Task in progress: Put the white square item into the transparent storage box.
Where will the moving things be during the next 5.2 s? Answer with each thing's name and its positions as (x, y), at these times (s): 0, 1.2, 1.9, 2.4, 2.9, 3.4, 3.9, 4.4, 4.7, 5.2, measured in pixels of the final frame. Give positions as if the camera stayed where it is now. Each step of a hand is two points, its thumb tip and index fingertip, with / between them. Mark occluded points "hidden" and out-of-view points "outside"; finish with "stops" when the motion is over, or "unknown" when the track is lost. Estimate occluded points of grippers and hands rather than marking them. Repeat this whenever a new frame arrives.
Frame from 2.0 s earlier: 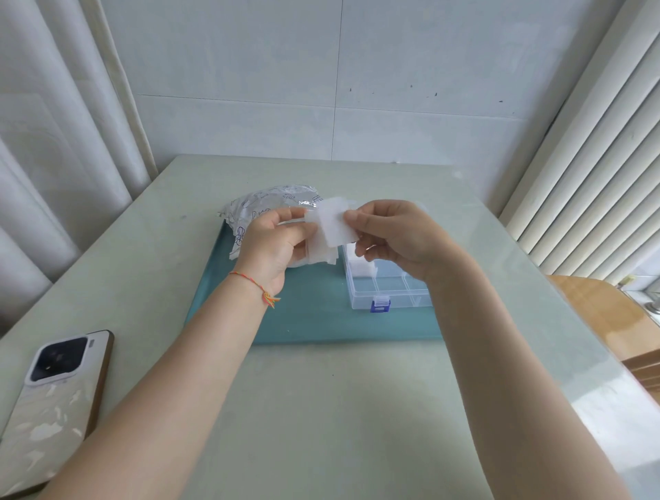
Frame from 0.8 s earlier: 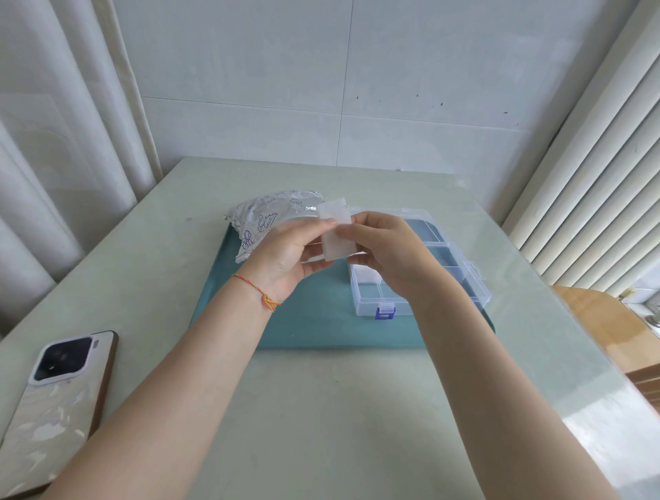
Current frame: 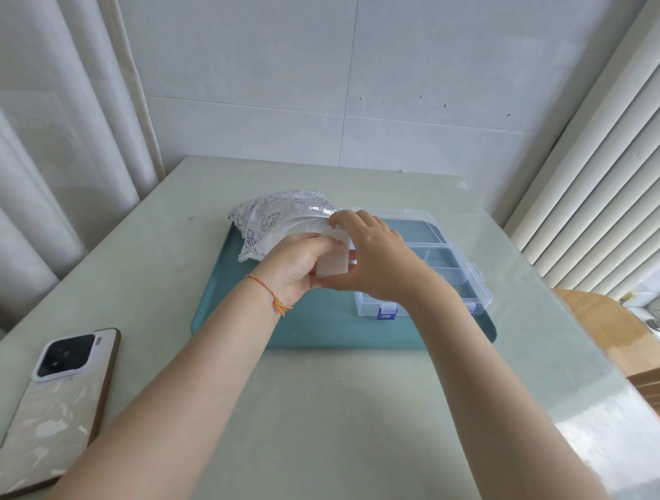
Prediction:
stack of white square pads: (333, 255) (384, 244) (383, 260) (382, 265) (369, 270) stops
stack of white square pads: hidden hidden hidden hidden hidden hidden (296, 238) (328, 249) (350, 245) (356, 244)
left hand: (343, 246)/(350, 241) (349, 247)/(358, 253) (358, 254)/(366, 253) (354, 255)/(352, 263) (353, 240)/(361, 246) (265, 226)/(269, 227) (259, 222)/(268, 222) (301, 229)/(303, 243) (333, 237)/(337, 242) (333, 259)/(337, 235)
right hand: (316, 277)/(330, 224) (382, 243)/(383, 254) (377, 247)/(381, 255) (366, 264)/(385, 261) (386, 245)/(385, 244) (293, 234)/(291, 239) (300, 231)/(304, 233) (340, 256)/(338, 257) (359, 241)/(369, 246) (363, 250)/(357, 244)

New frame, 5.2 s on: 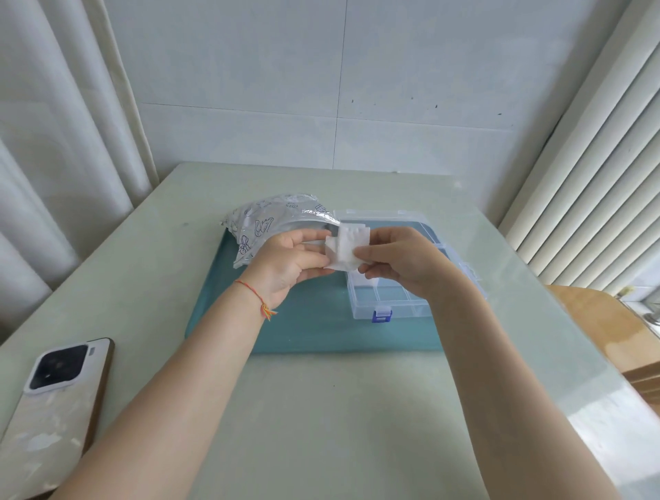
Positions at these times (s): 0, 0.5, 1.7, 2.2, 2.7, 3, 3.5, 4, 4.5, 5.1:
stack of white square pads: (349, 247) (343, 230) (336, 252) (329, 248) (331, 263) (330, 261) (347, 260) (388, 257) (396, 230) (391, 258)
left hand: (326, 263)/(330, 238) (324, 251)/(319, 222) (320, 241)/(329, 242) (323, 243)/(334, 245) (330, 254)/(344, 253) (344, 255)/(358, 252) (332, 247)/(361, 262) (380, 246)/(383, 250) (381, 232)/(379, 229) (348, 262)/(346, 269)
right hand: (356, 253)/(350, 247) (345, 238)/(346, 239) (342, 257)/(360, 274) (333, 248)/(360, 269) (313, 285)/(327, 240) (311, 284)/(326, 239) (357, 242)/(356, 240) (396, 240)/(390, 236) (400, 231)/(399, 235) (396, 253)/(397, 256)

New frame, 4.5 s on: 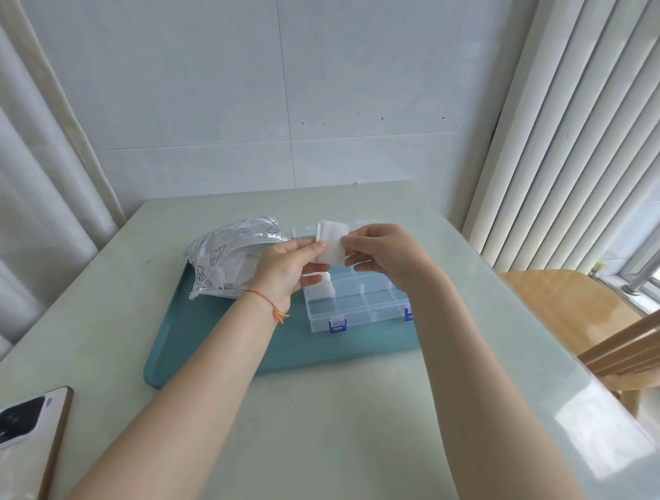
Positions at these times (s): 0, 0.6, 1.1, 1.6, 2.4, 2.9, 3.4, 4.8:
stack of white square pads: (332, 242) (342, 268) (346, 284) stops
stack of white square pads: hidden hidden hidden hidden (251, 266) (294, 280) (297, 270) (278, 262)
left hand: (326, 245)/(323, 243) (302, 277)/(300, 285) (333, 267)/(325, 284) (289, 247)/(293, 249) (218, 253)/(229, 255) (256, 254)/(264, 258) (286, 258)/(290, 254) (274, 243)/(294, 248)
right hand: (344, 242)/(344, 246) (350, 262)/(352, 265) (358, 279)/(365, 276) (316, 246)/(319, 255) (263, 261)/(265, 263) (309, 278)/(306, 274) (314, 275)/(309, 264) (268, 278)/(287, 250)

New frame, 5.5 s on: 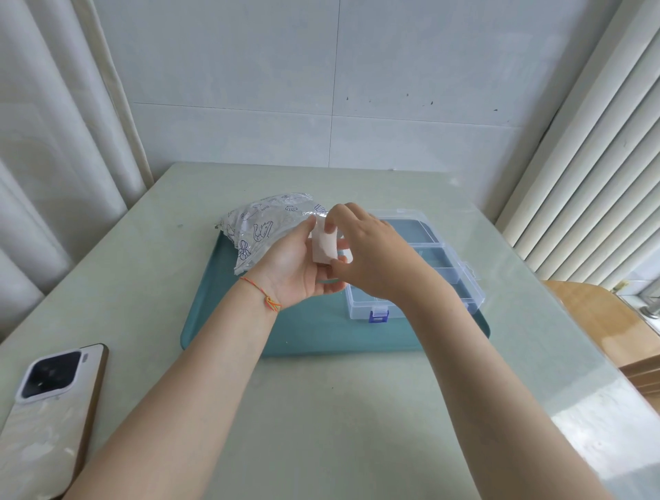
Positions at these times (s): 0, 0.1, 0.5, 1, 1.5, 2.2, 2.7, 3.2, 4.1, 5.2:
stack of white square pads: (325, 242) (324, 242) (326, 256) (322, 258) (331, 257) (401, 222) (394, 270) (395, 273) (383, 275) (383, 275)
stack of white square pads: hidden hidden hidden hidden hidden hidden hidden hidden (294, 245) (339, 258)
left hand: (319, 214)/(347, 238) (315, 205)/(344, 238) (327, 204)/(364, 230) (327, 203)/(351, 235) (335, 202)/(363, 237) (375, 223)/(376, 226) (368, 254)/(373, 261) (375, 255)/(370, 271) (266, 230)/(277, 227) (328, 267)/(335, 242)
right hand: (340, 256)/(330, 232) (331, 264)/(328, 239) (317, 279)/(315, 226) (314, 278)/(319, 234) (312, 279)/(324, 236) (407, 224)/(409, 215) (404, 257)/(386, 262) (401, 250)/(405, 269) (306, 241)/(306, 240) (350, 236)/(357, 247)

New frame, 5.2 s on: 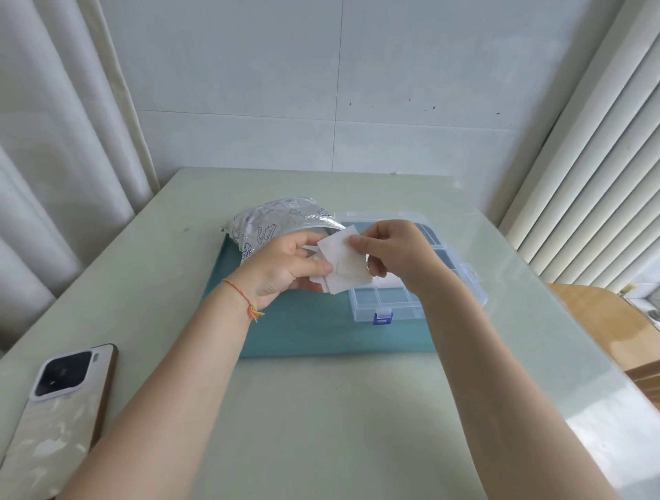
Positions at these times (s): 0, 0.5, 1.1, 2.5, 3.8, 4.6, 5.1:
stack of white square pads: (342, 260) (345, 255) (344, 266) (337, 253) (347, 255) (337, 231) (332, 223)
left hand: (331, 269)/(338, 244) (328, 263)/(335, 251) (327, 265)/(342, 250) (328, 251)/(335, 238) (337, 269)/(344, 244) (334, 248)/(333, 239) (317, 239)/(320, 232)
right hand: (353, 238)/(359, 249) (366, 234)/(364, 238) (363, 246)/(363, 249) (344, 239)/(353, 232) (351, 238)/(354, 237) (355, 232)/(354, 231) (353, 223)/(351, 222)

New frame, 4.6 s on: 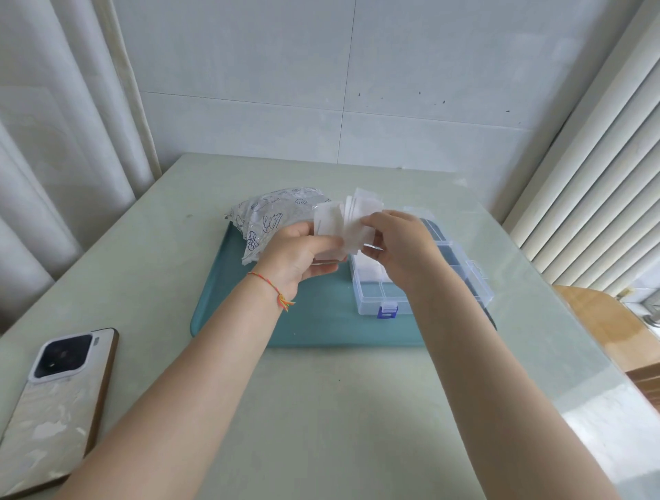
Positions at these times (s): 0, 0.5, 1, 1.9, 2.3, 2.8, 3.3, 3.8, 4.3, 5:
stack of white square pads: (345, 223) (340, 215) (336, 223) (352, 238) (355, 216) (336, 232) (330, 251) (327, 265) (332, 259) (323, 261)
left hand: (341, 240)/(341, 230) (324, 230)/(328, 223) (319, 231)/(321, 230) (336, 260)/(353, 239) (329, 235)/(338, 223) (335, 234)/(339, 230) (345, 237)/(357, 229) (355, 246)/(363, 234) (357, 246)/(361, 233) (349, 243)/(340, 238)
right hand: (364, 224)/(363, 223) (361, 215)/(360, 214) (353, 225)/(353, 224) (364, 232)/(354, 216) (370, 215)/(376, 201) (325, 247)/(350, 195) (311, 282)/(326, 215) (318, 293)/(312, 208) (318, 277)/(315, 204) (318, 278)/(305, 199)

